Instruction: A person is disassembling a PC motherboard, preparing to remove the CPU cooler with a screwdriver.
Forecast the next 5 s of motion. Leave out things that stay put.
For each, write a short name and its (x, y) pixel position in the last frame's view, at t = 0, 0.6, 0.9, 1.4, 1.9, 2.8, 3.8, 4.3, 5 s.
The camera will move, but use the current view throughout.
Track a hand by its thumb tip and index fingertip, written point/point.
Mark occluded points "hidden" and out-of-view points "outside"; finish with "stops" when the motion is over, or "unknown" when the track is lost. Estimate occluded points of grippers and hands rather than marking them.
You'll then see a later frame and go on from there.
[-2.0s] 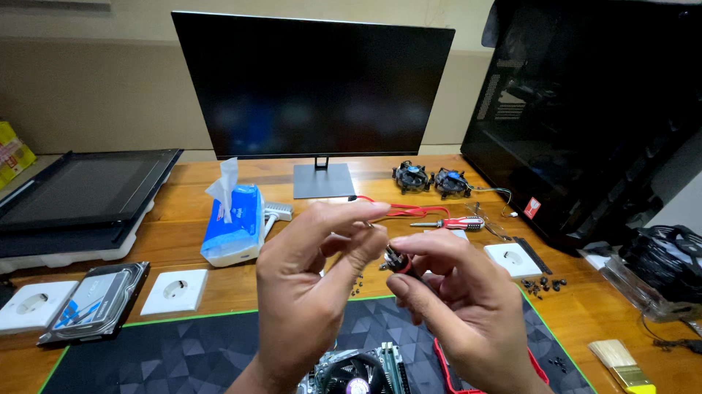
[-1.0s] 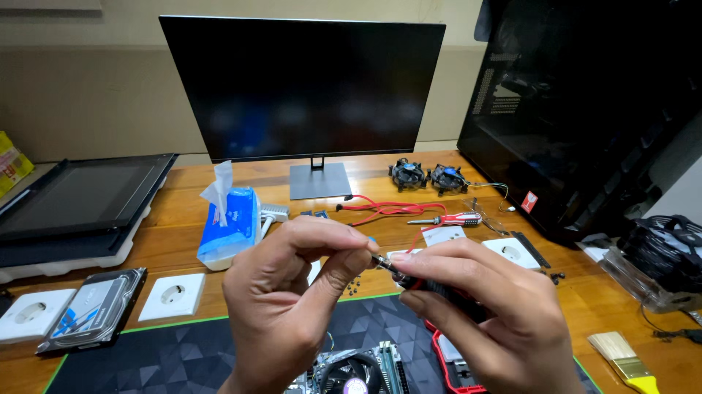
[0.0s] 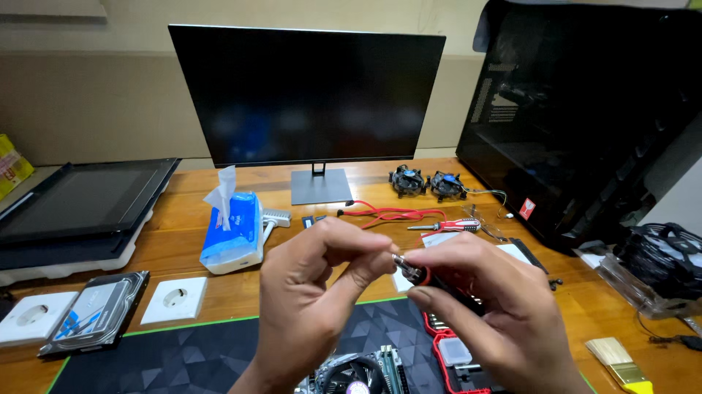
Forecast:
red and black screwdriver: (437, 283) (435, 282) (418, 271) (423, 225) (460, 241) (399, 301) (380, 307) (382, 311) (383, 318)
left hand: (393, 256)/(385, 248) (387, 253)/(388, 251) (400, 256)/(402, 251) (358, 225)/(366, 221) (406, 284)/(404, 288) (399, 350)/(398, 353) (380, 334)/(390, 326) (382, 341)/(393, 333) (390, 346)/(390, 343)
right hand: (411, 293)/(407, 262) (409, 295)/(407, 263) (413, 294)/(409, 255) (443, 228)/(438, 218) (464, 227)/(471, 223) (395, 306)/(406, 304) (389, 319)/(377, 286) (396, 337)/(398, 278) (388, 342)/(392, 292)

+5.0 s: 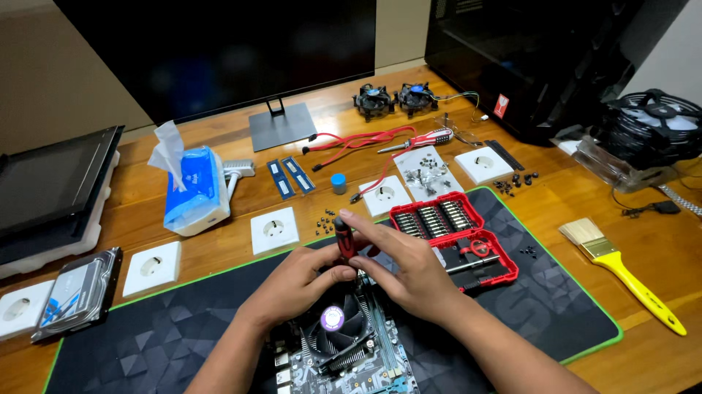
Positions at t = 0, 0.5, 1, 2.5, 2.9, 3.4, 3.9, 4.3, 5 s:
left hand: (357, 265)/(360, 263) (353, 263)/(361, 259) (353, 269)/(358, 272) (361, 264)/(351, 263) (369, 267)/(349, 257) (355, 268)/(351, 257) (361, 273)/(339, 260) (348, 265)/(333, 261) (354, 267)/(344, 268)
right hand: (353, 262)/(346, 214) (353, 259)/(346, 212) (350, 253)/(338, 222) (341, 245)/(349, 241) (348, 246)/(345, 253) (341, 249)/(351, 240) (340, 248)/(338, 251) (328, 256)/(346, 248) (328, 252)/(346, 242)

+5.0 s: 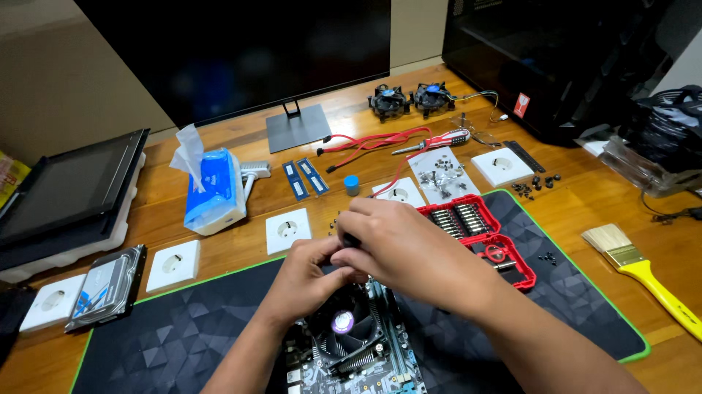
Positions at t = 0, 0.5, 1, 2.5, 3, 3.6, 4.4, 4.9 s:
red and black screwdriver: (350, 243) (352, 254) (351, 256) (288, 322) (281, 331) (283, 328) (296, 336) (289, 345)
left hand: (363, 273)/(354, 273) (365, 278)/(359, 269) (376, 281)/(350, 270) (299, 346)/(308, 339) (299, 348)/(305, 347) (300, 347)/(310, 347) (308, 353)/(307, 362) (310, 361)/(309, 353)
right hand: (336, 259)/(355, 248) (358, 260)/(345, 263) (352, 267)/(349, 270) (279, 341)/(268, 313) (264, 353)/(263, 326) (267, 350)/(266, 325) (266, 362)/(287, 346) (271, 356)/(263, 354)

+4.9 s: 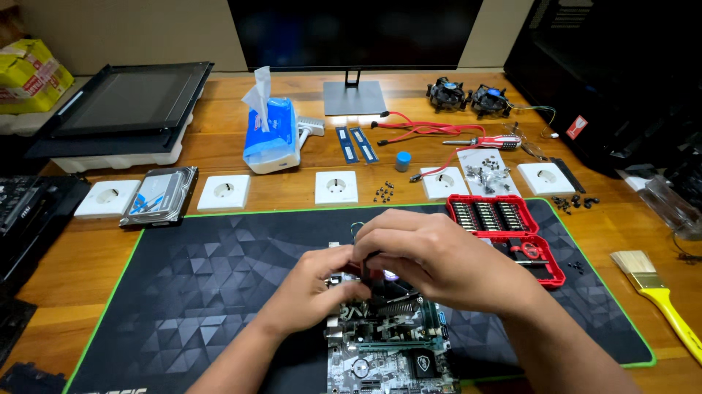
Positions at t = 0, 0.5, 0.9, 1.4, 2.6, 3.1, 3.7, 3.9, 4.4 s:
red and black screwdriver: (366, 266) (368, 262) (366, 261) (369, 261) (366, 260) (367, 267) (363, 251) (376, 235) (395, 209)
left hand: (371, 288)/(370, 283) (374, 280)/(373, 266) (381, 297)/(360, 280) (373, 287)/(366, 280) (375, 295)/(369, 275) (376, 296)/(367, 285) (377, 298)/(364, 274) (370, 283)/(362, 267) (344, 239)/(355, 238)
right hand: (369, 262)/(357, 262) (356, 276)/(353, 262) (359, 278)/(359, 256) (355, 283)/(355, 254) (361, 280)/(351, 257) (366, 298)/(335, 266) (356, 271)/(346, 248) (366, 245)/(358, 228) (390, 198)/(393, 184)

